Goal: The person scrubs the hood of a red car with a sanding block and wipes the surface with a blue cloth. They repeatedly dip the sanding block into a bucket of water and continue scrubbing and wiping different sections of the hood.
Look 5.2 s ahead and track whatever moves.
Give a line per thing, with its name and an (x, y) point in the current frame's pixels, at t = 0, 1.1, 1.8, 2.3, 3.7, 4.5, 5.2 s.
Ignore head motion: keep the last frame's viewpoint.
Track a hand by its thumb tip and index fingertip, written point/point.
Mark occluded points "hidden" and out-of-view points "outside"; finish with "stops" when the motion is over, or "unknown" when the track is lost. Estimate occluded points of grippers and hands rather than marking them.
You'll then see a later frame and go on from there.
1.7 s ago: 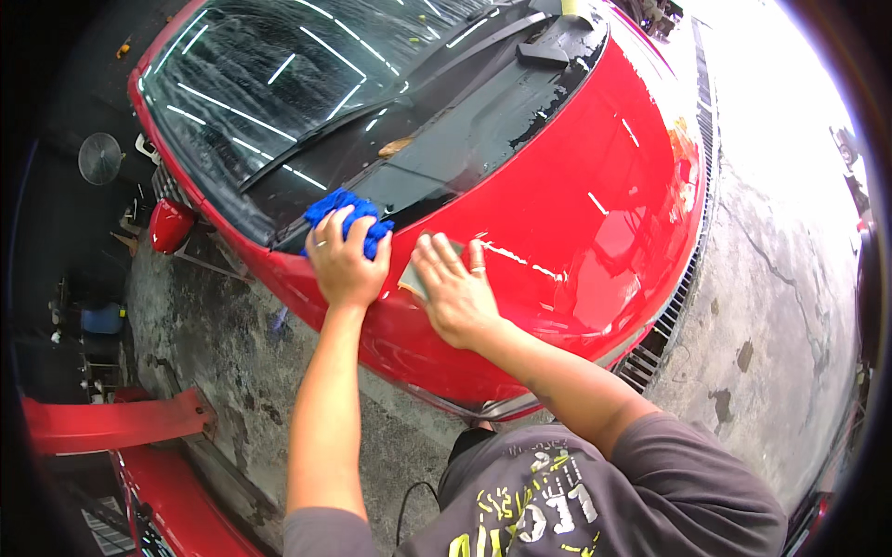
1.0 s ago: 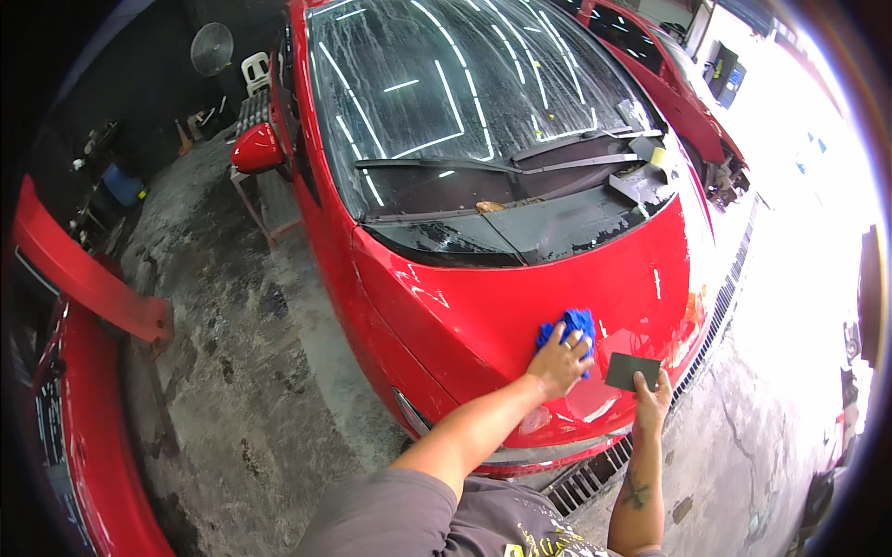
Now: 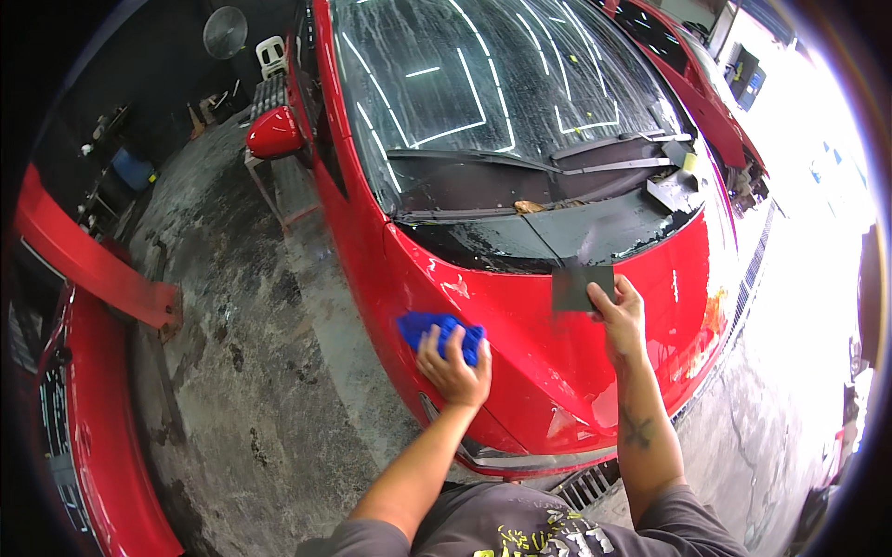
flat dark gray sanding block: (583, 288) (527, 301) (438, 283) (422, 268) (395, 259) (396, 259) (409, 267)
left hand: (482, 341)/(457, 328) (475, 357)/(448, 341) (481, 350)/(456, 336) (486, 351)/(463, 336) (487, 360)/(458, 336) stops
right hand: (590, 286)/(589, 283) (546, 318)/(516, 292) (451, 307)/(438, 270) (426, 296)/(423, 258) (398, 282)/(398, 241) (401, 286)/(403, 245) (430, 301)/(413, 254)

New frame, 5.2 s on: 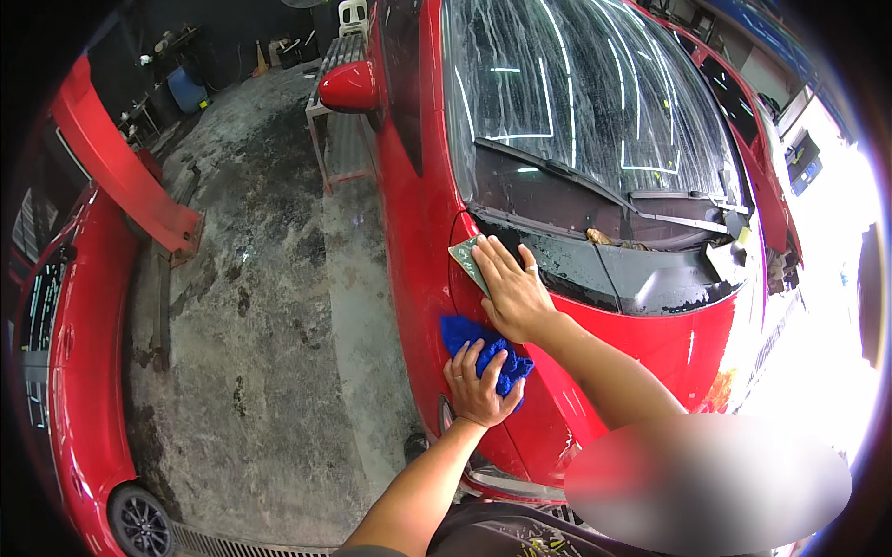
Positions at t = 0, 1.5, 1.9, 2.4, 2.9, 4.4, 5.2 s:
blue cloth: (485, 351) (486, 354) (490, 353) (485, 355) (487, 356) (481, 351) (578, 339)
flat dark gray sanding block: (472, 260) (486, 277) (478, 265) (469, 264) (598, 344) (652, 416) (619, 434)
left hand: (521, 379)/(503, 350) (518, 376)/(497, 348) (520, 376)/(502, 347) (515, 380)/(499, 351) (519, 380)/(499, 349) (516, 379)/(502, 356) (562, 373)/(578, 366)
right hand: (484, 302)/(481, 248) (488, 306)/(491, 261) (483, 300)/(482, 254) (481, 295)/(472, 246) (610, 361)/(586, 330) (655, 419)/(652, 408) (609, 436)/(632, 430)

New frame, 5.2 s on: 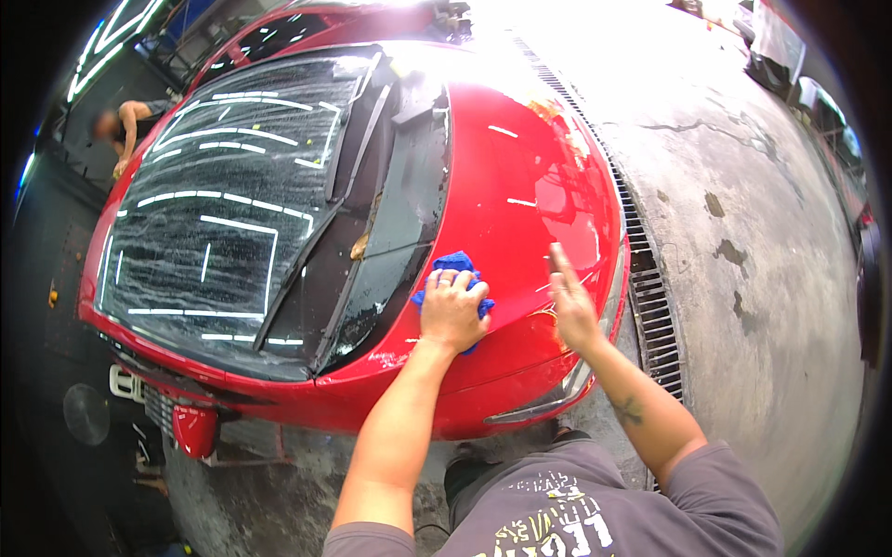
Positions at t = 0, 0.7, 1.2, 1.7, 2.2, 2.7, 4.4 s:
blue cloth: (454, 290) (402, 250) (414, 252) (389, 247) (392, 255) (392, 263) (408, 247)
flat dark gray sanding block: (555, 262) (425, 339) hidden hidden hidden hidden hidden
left hand: (484, 310)/(480, 293) (407, 240)/(399, 232) (419, 241)/(413, 230) (385, 234)/(378, 228) (392, 255)/(385, 242) (394, 266)/(386, 248) (406, 228)/(402, 226)
right hand: (553, 275)/(555, 245) (405, 359)/(424, 328) (425, 312)/(453, 288) (409, 344)/(430, 315) unknown

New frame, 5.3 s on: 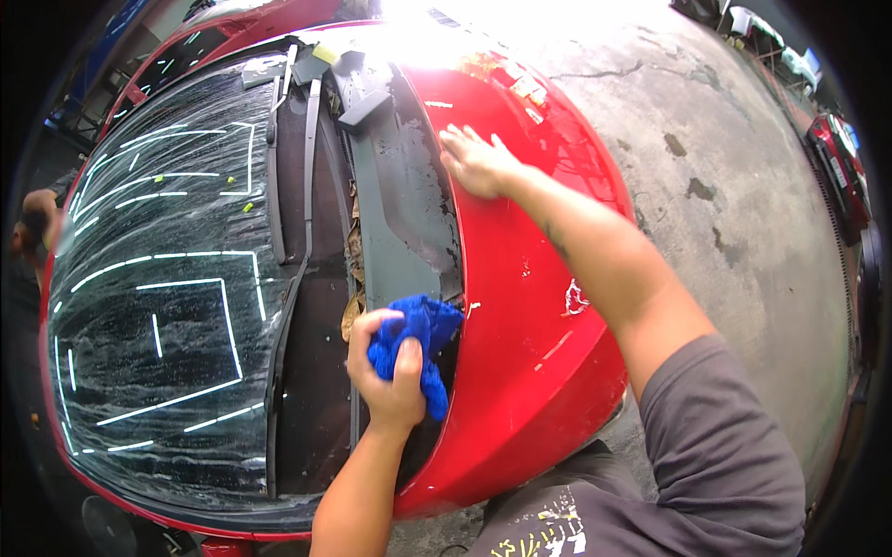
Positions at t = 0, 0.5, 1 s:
blue cloth: (417, 341) (415, 344) (419, 321)
left hand: (412, 344)/(397, 320) (405, 349)/(393, 323) (409, 298)/(406, 297)
right hand: (441, 157)/(444, 134) (439, 167)/(438, 144) (454, 457)/(453, 408)

